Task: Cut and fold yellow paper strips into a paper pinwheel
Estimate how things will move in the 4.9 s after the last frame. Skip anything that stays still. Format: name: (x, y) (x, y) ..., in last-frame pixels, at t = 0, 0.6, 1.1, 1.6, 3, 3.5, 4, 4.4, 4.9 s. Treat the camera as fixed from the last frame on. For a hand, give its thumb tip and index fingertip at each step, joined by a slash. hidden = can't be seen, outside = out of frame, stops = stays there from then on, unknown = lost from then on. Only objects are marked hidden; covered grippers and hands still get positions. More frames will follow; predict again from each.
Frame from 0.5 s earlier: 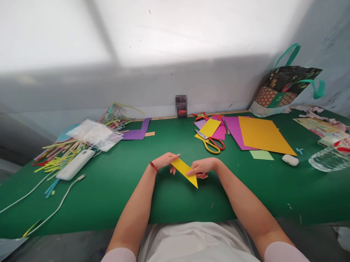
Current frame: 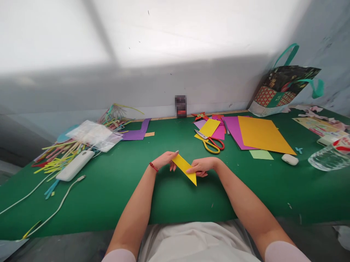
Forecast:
folded yellow paper strip: (185, 168) (185, 163) (185, 162) (185, 162) (187, 158) (187, 149) (181, 150) (187, 150) (191, 151)
left hand: (180, 151)/(179, 164) (179, 146)/(180, 158) (179, 147)/(183, 156) (180, 146)/(187, 152) (186, 148)/(188, 148) unknown
right hand: (186, 173)/(200, 172) (184, 168)/(199, 169) (185, 166)/(198, 169) (184, 166)/(198, 169) (188, 146)/(194, 151) (194, 142)/(196, 147) (193, 144)/(193, 148) (193, 145)/(193, 147) (212, 142)/(214, 140)

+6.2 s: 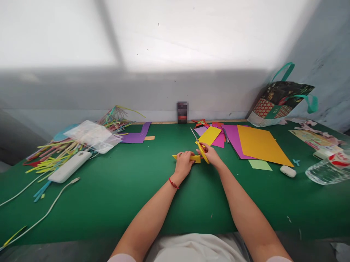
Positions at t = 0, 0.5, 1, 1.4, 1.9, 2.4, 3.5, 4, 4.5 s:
folded yellow paper strip: (191, 158) (190, 154) (189, 146) (188, 146) (188, 151) (188, 156) (191, 159) (193, 160) (194, 160)
scissors with red and yellow handles: (200, 148) (198, 148) (204, 146) (203, 146) (201, 148) (198, 150) (199, 152) (211, 143) (202, 143)
left hand: (193, 160)/(194, 157) (188, 152)/(185, 144) (183, 146)/(185, 146) (183, 145)/(184, 148) (179, 148)/(179, 150) (179, 155)/(174, 145) (191, 160)/(190, 153) (192, 161)/(193, 153) (192, 160)/(193, 153)
right hand: (197, 151)/(198, 144) (194, 154)/(195, 143) (197, 148)/(199, 139) (197, 151)/(200, 139) (195, 152)/(198, 143) (195, 155)/(195, 146) (197, 158)/(196, 149) (203, 138)/(204, 139) (196, 137)/(196, 141)

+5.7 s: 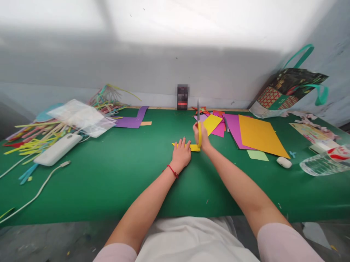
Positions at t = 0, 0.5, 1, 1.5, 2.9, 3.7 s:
folded yellow paper strip: (191, 148) (191, 148) (191, 148) (189, 147) hidden (181, 146)
scissors with red and yellow handles: (199, 129) (199, 131) (200, 133) (192, 135) (184, 140) (185, 139)
left hand: (189, 149)/(189, 141) (189, 148)/(189, 141) (189, 148)/(190, 141) (188, 148)/(189, 143) (179, 148)/(181, 139) (178, 137)/(177, 133)

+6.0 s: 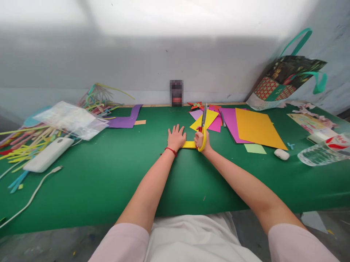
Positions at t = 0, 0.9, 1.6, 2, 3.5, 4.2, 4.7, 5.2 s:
scissors with red and yellow handles: (203, 131) (205, 129) (196, 130) (203, 129) (200, 126) (204, 122) (202, 124) (199, 126)
right hand: (195, 131)/(198, 128) (194, 129)/(197, 128) (189, 131)/(193, 129) (194, 127)/(198, 127) (191, 126)/(194, 124) (194, 122)/(198, 123) unknown

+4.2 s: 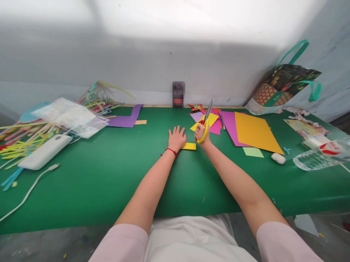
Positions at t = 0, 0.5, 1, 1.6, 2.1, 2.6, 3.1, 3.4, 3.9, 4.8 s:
scissors with red and yellow handles: (205, 124) (202, 127) (200, 129) (197, 128) (198, 131) (202, 131) (200, 132) (200, 132) (200, 133) (201, 127)

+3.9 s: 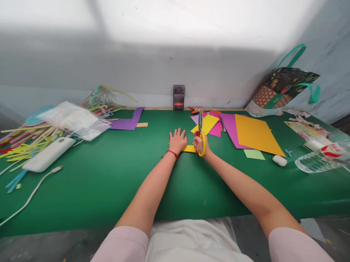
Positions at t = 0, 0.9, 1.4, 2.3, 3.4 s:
scissors with red and yellow handles: (201, 135) (202, 129) (201, 130) (212, 140) (209, 144)
right hand: (194, 136)/(196, 133) (194, 130)/(197, 129) (192, 130)/(195, 130) (210, 141)/(212, 134) (199, 131)/(201, 131)

